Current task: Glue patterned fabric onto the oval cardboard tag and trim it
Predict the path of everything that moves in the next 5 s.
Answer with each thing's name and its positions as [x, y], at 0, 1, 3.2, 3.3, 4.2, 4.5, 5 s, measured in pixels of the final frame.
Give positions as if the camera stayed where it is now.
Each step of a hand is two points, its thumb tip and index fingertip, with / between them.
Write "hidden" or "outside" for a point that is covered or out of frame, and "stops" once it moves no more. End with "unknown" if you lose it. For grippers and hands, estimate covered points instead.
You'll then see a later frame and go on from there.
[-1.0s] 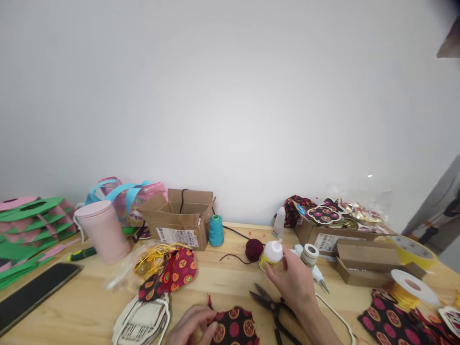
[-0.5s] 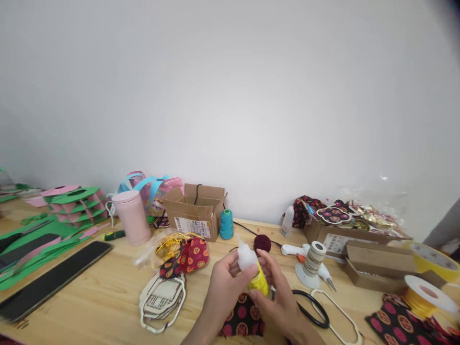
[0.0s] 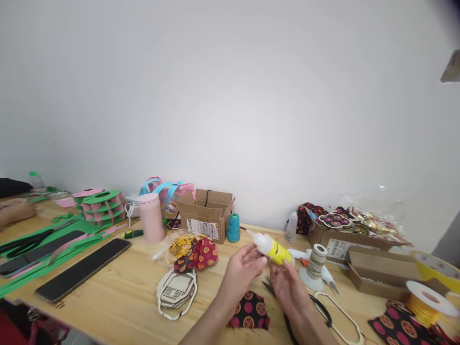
white glue bottle with yellow label: [273, 249] [286, 254] [274, 246] [273, 250] [284, 249] [283, 249] [273, 251]
oval cardboard tag with patterned fabric on one side: [247, 306] [245, 307] [235, 253] [235, 253] [250, 277] [248, 277] [235, 265]
left hand: [262, 259]/[259, 248] [244, 334]/[252, 295] [229, 247]/[237, 244] [229, 245]/[238, 244] [247, 259]/[260, 279] [248, 257]/[261, 278] [241, 262]/[240, 255]
right hand: [282, 260]/[283, 251] [299, 253]/[291, 247] [282, 241]/[274, 239] [282, 243]/[273, 241] [269, 249]/[275, 247] [269, 248]/[275, 244] [272, 245]/[269, 245]

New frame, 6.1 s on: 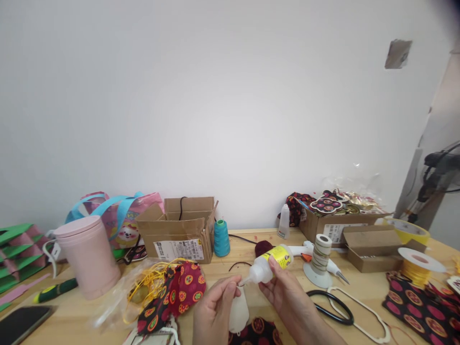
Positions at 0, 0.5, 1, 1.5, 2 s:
white glue bottle with yellow label: [271, 265] [266, 268] [266, 274] [266, 268] [273, 261]
left hand: [237, 282]/[240, 279] [231, 284]/[231, 293] [222, 276]/[220, 290] [218, 272]/[217, 291] [232, 278]/[231, 282]
right hand: [270, 256]/[266, 261] [262, 265]/[259, 267] [254, 289]/[256, 261] [264, 265]/[260, 270] [272, 255]/[268, 259]

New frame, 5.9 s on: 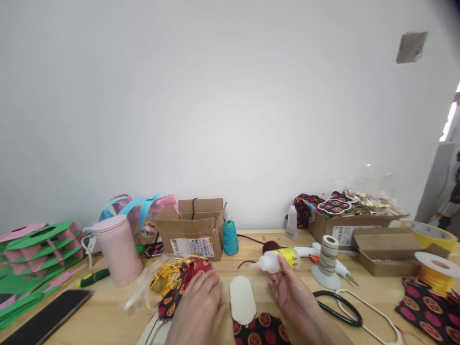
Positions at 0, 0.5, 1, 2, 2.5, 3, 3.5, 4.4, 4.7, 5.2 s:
white glue bottle with yellow label: [278, 260] [275, 262] [276, 262] [280, 265] [292, 249] [286, 254] [299, 248] [316, 249] [303, 231] [301, 241]
oval cardboard tag with patterned fabric on one side: [243, 300] [249, 291] [249, 283] [229, 263] [249, 282] [253, 301] [252, 267] [264, 283] [261, 276] [264, 288]
left hand: [221, 299]/[223, 293] [253, 286]/[240, 281] [247, 287]/[241, 268] [223, 255]/[240, 253] [249, 270]/[253, 264] [253, 287]/[249, 279] [243, 255]/[253, 248] [273, 294]/[268, 264] [268, 280]/[265, 261] [258, 265]/[280, 276]
right hand: [276, 253]/[273, 256] [276, 253]/[267, 257] [275, 255]/[273, 258] [288, 254]/[276, 257] [291, 245]/[285, 241] [285, 247]/[280, 247] [290, 244]/[288, 244] [293, 247]/[304, 237] [282, 238]/[290, 224] [290, 243]/[295, 241]

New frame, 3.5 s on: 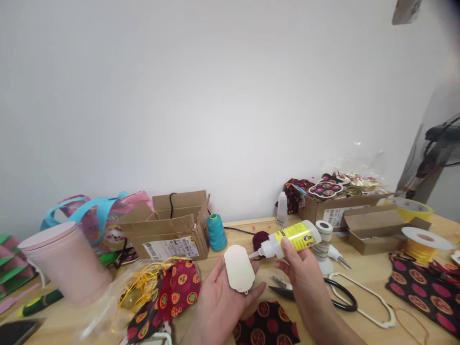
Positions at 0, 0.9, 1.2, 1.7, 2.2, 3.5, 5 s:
white glue bottle with yellow label: [291, 240] [310, 240] [297, 222] [294, 233] [293, 233] [291, 240] [290, 243]
oval cardboard tag with patterned fabric on one side: [239, 268] [255, 287] [252, 278] [256, 291] [254, 292] [259, 297] [261, 298]
left hand: [229, 253]/[241, 244] [264, 297]/[257, 261] [258, 282]/[254, 258] [247, 263]/[272, 272] [246, 265]/[269, 272] [250, 268]/[272, 274] [251, 270]/[271, 271]
right hand: [281, 236]/[279, 236] [285, 240]/[296, 227] [273, 232]/[280, 214] [281, 236]/[286, 233] [279, 238]/[283, 233] [270, 250]/[275, 242] [269, 249]/[274, 243]

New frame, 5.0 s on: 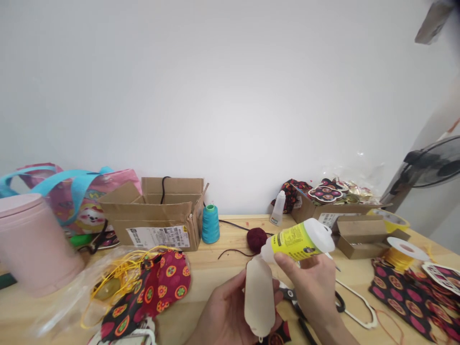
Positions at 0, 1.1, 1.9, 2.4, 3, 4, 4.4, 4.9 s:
white glue bottle with yellow label: [297, 242] [300, 242] [307, 241] [298, 247] [298, 245] [302, 243] [299, 246] [301, 240]
oval cardboard tag with patterned fabric on one side: [259, 297] [258, 293] [253, 285] [259, 292] [259, 292] [254, 287] [255, 288] [253, 284]
left hand: [249, 267]/[270, 269] [248, 267]/[269, 268] [242, 265]/[260, 260] [249, 267]/[266, 266] [250, 268]/[266, 267] [244, 264]/[262, 262] [248, 266]/[260, 265] [244, 263]/[256, 260]
right hand: [275, 247]/[278, 241] [276, 248]/[279, 237] [285, 246]/[289, 227] [272, 256]/[277, 240] [273, 255]/[275, 244] [278, 248]/[281, 234] [276, 253]/[281, 241] [275, 248]/[280, 235]

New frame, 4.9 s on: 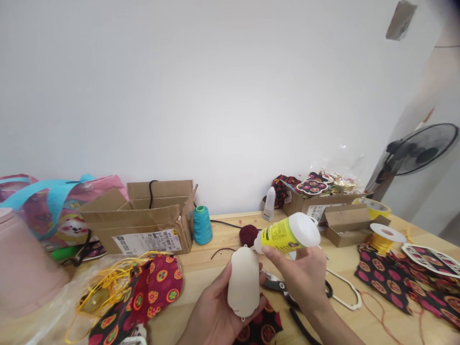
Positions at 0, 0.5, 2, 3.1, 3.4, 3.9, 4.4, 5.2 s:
white glue bottle with yellow label: [287, 235] [286, 236] [283, 237] [282, 237] [285, 237] [281, 242] [277, 248] [278, 244]
oval cardboard tag with patterned fabric on one side: [244, 282] [242, 280] [235, 274] [232, 272] [234, 272] [248, 287] [248, 288] [247, 283]
left hand: [235, 262]/[247, 258] [233, 263]/[246, 256] [227, 259]/[230, 246] [223, 257]/[231, 244] [222, 256]/[232, 243] [240, 268]/[252, 263] [235, 266]/[250, 260] [231, 264]/[257, 261]
right hand: [262, 245]/[267, 231] [263, 245]/[267, 234] [260, 250]/[265, 231] [259, 250]/[264, 234] [261, 253]/[264, 235] [257, 257]/[265, 236] [253, 265]/[257, 245] [256, 262]/[261, 242]

